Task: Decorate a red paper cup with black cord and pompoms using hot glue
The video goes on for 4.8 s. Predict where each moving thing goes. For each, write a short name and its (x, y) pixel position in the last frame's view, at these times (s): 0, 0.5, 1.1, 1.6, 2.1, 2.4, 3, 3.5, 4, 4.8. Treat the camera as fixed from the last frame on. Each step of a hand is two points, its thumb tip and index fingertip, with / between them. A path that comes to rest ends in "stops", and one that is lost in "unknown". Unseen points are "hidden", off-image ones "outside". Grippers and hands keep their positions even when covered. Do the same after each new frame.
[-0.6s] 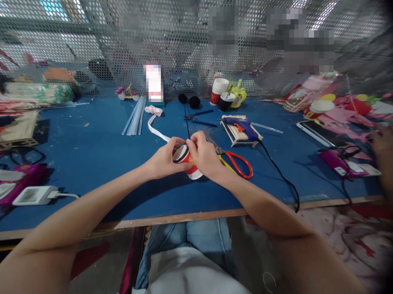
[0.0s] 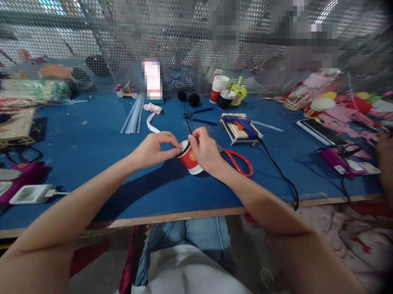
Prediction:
red paper cup: (190, 159) (189, 160) (188, 161) (187, 162) (185, 162) (185, 162) (184, 162) stops
black cord: (190, 130) (189, 130) (188, 131) (187, 132) (185, 133) (184, 133) (184, 134) stops
left hand: (181, 151)/(181, 152) (180, 152)/(180, 154) (180, 153)/(178, 155) stops
right hand: (190, 136)/(195, 139) (188, 137)/(194, 140) (187, 138)/(193, 141) (186, 140)/(189, 142) (184, 141)/(187, 143) (183, 141)/(187, 144) (182, 142)/(185, 144) stops

